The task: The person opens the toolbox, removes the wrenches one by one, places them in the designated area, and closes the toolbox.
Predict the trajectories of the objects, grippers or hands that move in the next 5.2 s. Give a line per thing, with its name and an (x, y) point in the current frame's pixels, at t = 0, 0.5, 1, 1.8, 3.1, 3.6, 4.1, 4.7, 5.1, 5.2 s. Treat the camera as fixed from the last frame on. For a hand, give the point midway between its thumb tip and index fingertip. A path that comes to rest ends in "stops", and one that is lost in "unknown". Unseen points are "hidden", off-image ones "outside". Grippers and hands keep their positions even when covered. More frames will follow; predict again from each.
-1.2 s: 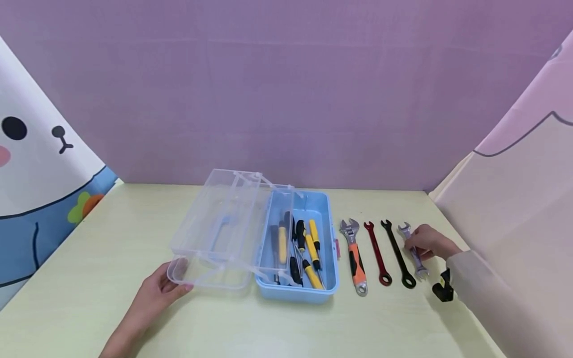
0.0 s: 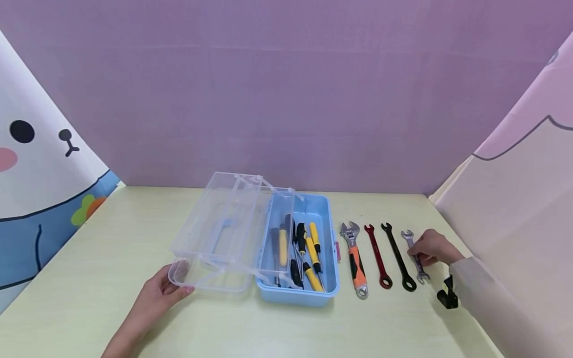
pink toolbox latch: (338, 252) (338, 252) (338, 252) (338, 252) (344, 245) (345, 239) (339, 239) stops
right hand: (412, 254) (412, 250) (398, 235) (361, 229) (344, 228) (348, 233) (336, 235) stops

